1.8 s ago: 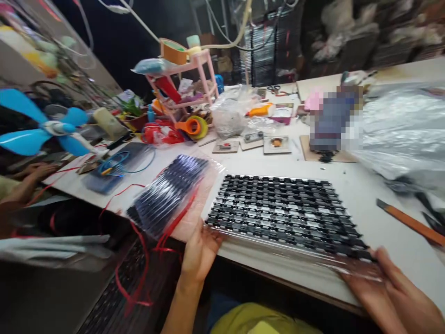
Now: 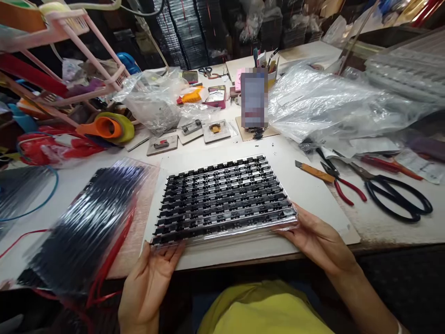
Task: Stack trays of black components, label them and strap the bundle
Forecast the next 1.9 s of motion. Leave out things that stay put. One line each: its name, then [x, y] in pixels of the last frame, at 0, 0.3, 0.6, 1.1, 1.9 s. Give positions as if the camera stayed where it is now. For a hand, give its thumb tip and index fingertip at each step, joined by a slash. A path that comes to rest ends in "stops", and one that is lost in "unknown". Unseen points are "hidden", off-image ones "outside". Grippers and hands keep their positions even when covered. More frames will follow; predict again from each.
left hand: [149, 243]/[155, 220] [156, 245]/[153, 221] [155, 241]/[153, 219] [159, 247]/[164, 235] [148, 249]/[158, 250]
right hand: [297, 211]/[282, 195] [297, 208]/[284, 194] [297, 209]/[285, 194] [295, 210]/[288, 194] [290, 223]/[293, 224]

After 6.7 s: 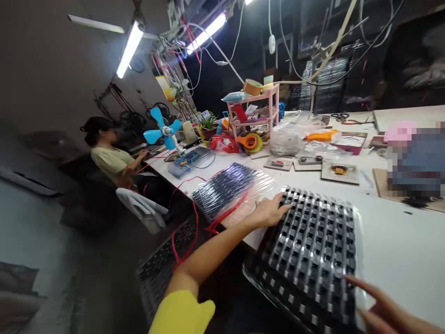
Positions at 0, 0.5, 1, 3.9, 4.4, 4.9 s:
tray of black components: [311, 252] [330, 245] [318, 243] [353, 250] stops
clear ribbed plastic tray: [226, 189] [226, 189] [226, 189] [229, 188] [215, 179] [261, 196]
left hand: [294, 207]/[286, 194] [325, 205]/[322, 187] [256, 211]/[253, 203] [209, 204]/[198, 200] [215, 206]/[211, 206] unknown

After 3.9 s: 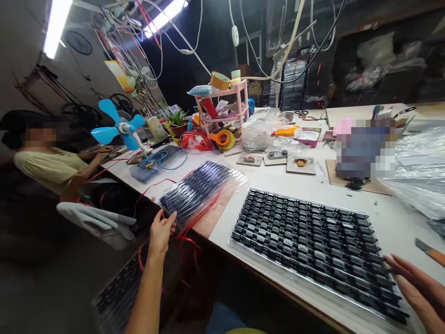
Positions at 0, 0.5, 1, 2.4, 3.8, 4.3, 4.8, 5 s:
tray of black components: [307, 241] [307, 241] [307, 241] [307, 241] [313, 265] [324, 305] [297, 245] [298, 242]
clear ribbed plastic tray: [200, 190] [176, 185] [221, 203] [291, 230] [307, 259] [318, 300] hidden hidden
left hand: [177, 211]/[165, 208] [178, 216]/[175, 215] unknown

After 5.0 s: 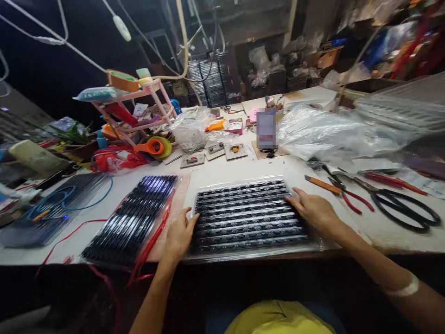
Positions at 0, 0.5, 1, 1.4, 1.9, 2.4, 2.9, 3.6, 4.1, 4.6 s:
clear ribbed plastic tray: [248, 215] [245, 213] [248, 192] [284, 154] [291, 142] [270, 129] [278, 141] [265, 130] stops
left hand: [197, 216]/[193, 212] [192, 224]/[195, 212] [157, 230]/[164, 220] [173, 230]/[177, 225] [200, 190]/[202, 190] [203, 190]/[203, 192] [214, 182]/[214, 184] [234, 184]/[235, 186] [228, 181]/[229, 184] [248, 182]/[245, 185]
right hand: [289, 200]/[293, 197] [288, 198]/[288, 189] [304, 181]/[302, 169] [322, 181]/[317, 175] [327, 180]/[319, 176] [329, 182]/[323, 173] stops

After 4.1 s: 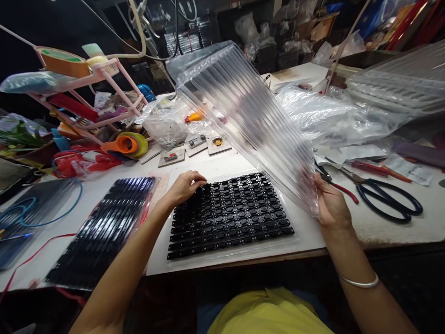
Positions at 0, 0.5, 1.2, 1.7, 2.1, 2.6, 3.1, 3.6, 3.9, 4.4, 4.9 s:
tray of black components: [227, 214] [227, 214] [227, 214] [227, 214] [227, 214] [227, 214] [227, 214] [227, 214] [230, 241] [237, 271] [228, 219]
clear ribbed plastic tray: [247, 125] [247, 122] [246, 157] [223, 145] [222, 215] [223, 214] [223, 214] [223, 214] [230, 242] [237, 273] hidden
left hand: [207, 182]/[208, 184] [229, 181]/[227, 183] [156, 149]/[190, 165] [135, 196]/[151, 189] [156, 239]/[163, 229] [161, 226]/[159, 213] unknown
right hand: [314, 177]/[307, 166] [315, 175]/[308, 168] [319, 172]/[313, 160] [302, 192]/[295, 166] [290, 235]/[286, 201] [287, 209]/[285, 189] [236, 215]/[235, 186] [253, 208]/[249, 192] [305, 229]/[282, 213] [319, 239]/[296, 225] [268, 187]/[280, 199]

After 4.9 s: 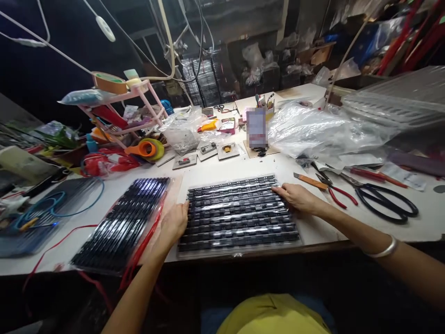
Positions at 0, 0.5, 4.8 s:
left hand: [186, 201]/[186, 212] [227, 207]/[217, 186] [271, 268]/[274, 278]
right hand: [273, 186]/[283, 198] [237, 215]/[228, 200] unknown

